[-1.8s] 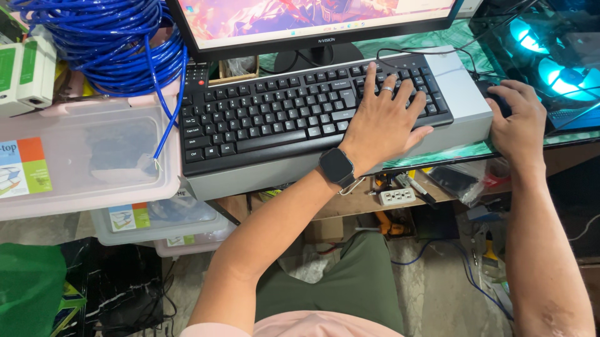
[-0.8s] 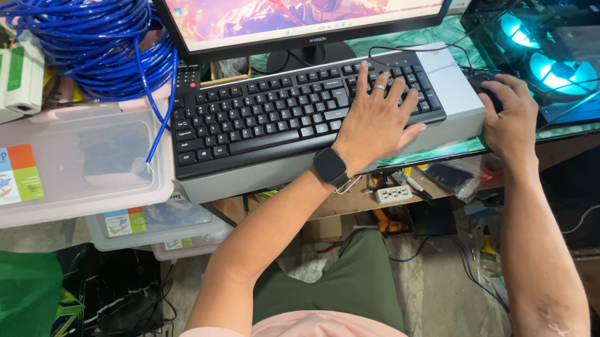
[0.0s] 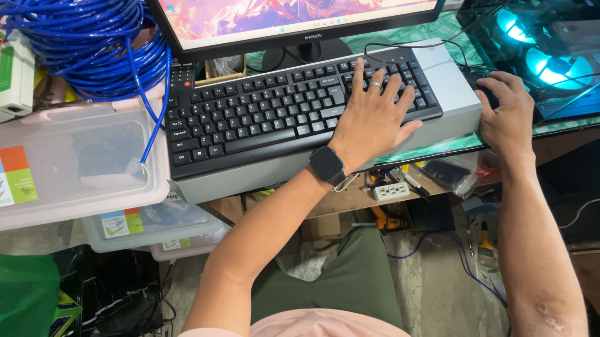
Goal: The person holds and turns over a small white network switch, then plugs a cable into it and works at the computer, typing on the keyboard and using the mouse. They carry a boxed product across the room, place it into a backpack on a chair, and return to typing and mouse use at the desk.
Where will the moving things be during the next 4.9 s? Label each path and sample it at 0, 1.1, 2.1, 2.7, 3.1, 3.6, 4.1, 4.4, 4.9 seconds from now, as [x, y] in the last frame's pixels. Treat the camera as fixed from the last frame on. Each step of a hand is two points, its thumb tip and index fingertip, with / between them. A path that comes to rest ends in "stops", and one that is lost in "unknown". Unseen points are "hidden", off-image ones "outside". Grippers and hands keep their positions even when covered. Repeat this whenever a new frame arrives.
black PC case with glowing blue fans: [542, 51] [542, 51] [542, 51] [542, 51] [542, 51] [542, 51] [542, 51] [542, 51] [587, 57]
left hand: [419, 124]/[406, 88] [398, 119]/[384, 100] [353, 145]/[340, 113] [267, 130]/[248, 117] [259, 133]/[244, 123] [320, 129]/[307, 118] [553, 138]/[567, 80] [548, 127]/[542, 72] [542, 136]/[526, 85]
right hand: [478, 95]/[483, 85] [482, 93]/[482, 84] [485, 91]/[485, 82] [488, 87]/[483, 80] [488, 90]/[487, 82] [484, 87]/[487, 82] outside outside outside

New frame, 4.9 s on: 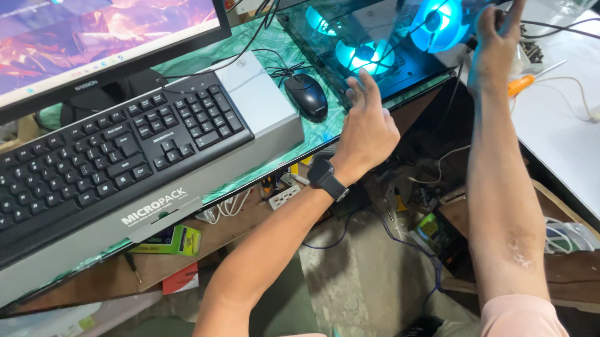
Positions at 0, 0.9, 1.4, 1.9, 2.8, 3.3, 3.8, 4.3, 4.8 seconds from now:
black wired mouse: [307, 96] [307, 96] [307, 96] [307, 96] [307, 96] [307, 96] [317, 90] [322, 79] [323, 79]
black PC case with glowing blue fans: [380, 39] [393, 31] [392, 38] [393, 34] [397, 37] [360, 38] stops
left hand: [383, 111]/[356, 69] [404, 111]/[389, 63] [400, 120]/[390, 67] [396, 119]/[382, 60] [392, 117]/[386, 53] [377, 108]/[373, 53] [290, 124]/[292, 86] [240, 136]/[228, 114] [243, 138]/[226, 117]
right hand: [487, 7]/outside outside outside outside outside [493, 27]/[503, 14] [321, 90]/[321, 71] [334, 80]/[334, 69] [341, 81]/[339, 67]

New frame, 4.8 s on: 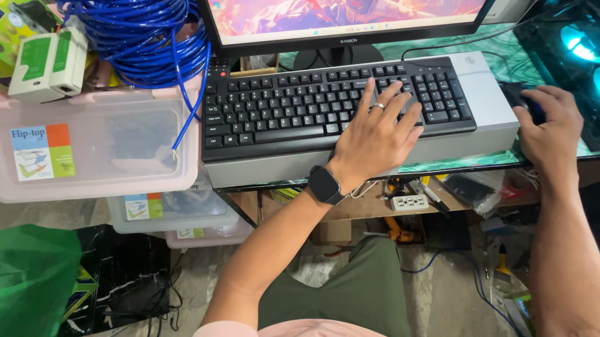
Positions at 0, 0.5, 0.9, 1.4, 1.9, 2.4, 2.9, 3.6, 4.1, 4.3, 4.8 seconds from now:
black wired mouse: [527, 105] [530, 107] [567, 106] [538, 131] [527, 118] stops
left hand: [420, 132]/[416, 107] [421, 132]/[415, 108] [415, 129]/[415, 111] [473, 116]/[492, 102] [454, 136]/[466, 122] [458, 131]/[469, 117] [453, 129]/[468, 114] stops
right hand: [522, 114]/[528, 100] [530, 119]/[534, 105] [576, 105]/[578, 89] [532, 133]/[540, 111] [525, 128]/[532, 114] [532, 130]/[537, 115] stops

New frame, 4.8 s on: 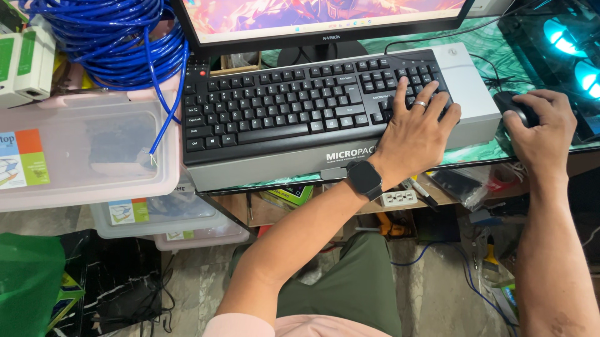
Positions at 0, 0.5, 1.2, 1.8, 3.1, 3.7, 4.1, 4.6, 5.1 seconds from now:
left hand: [441, 125]/[454, 107] [440, 125]/[451, 108] [396, 136]/[393, 102] [413, 127]/[393, 107] [413, 129]/[396, 109] stops

